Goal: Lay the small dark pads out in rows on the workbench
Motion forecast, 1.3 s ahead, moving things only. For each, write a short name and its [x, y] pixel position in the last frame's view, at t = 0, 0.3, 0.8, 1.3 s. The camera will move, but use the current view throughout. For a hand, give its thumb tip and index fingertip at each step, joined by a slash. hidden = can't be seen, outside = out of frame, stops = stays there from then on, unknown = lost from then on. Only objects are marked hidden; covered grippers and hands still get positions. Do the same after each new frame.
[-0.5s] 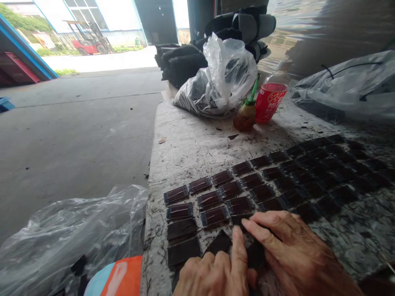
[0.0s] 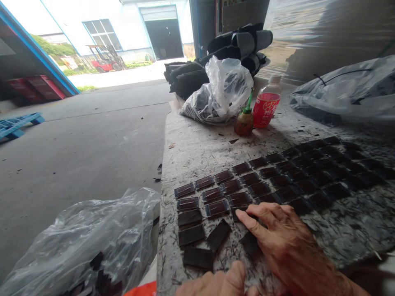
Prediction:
right hand: [256, 230]/[237, 214] [266, 233]/[241, 223] [261, 236]/[235, 222] [232, 256]/[215, 243]

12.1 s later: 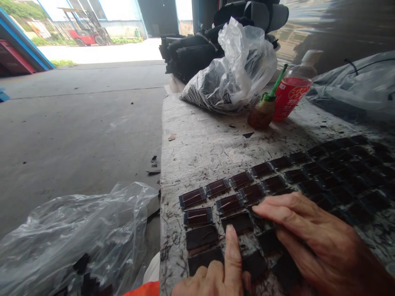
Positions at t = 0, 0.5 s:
right hand: [278, 220]/[256, 212] [271, 235]/[249, 226]

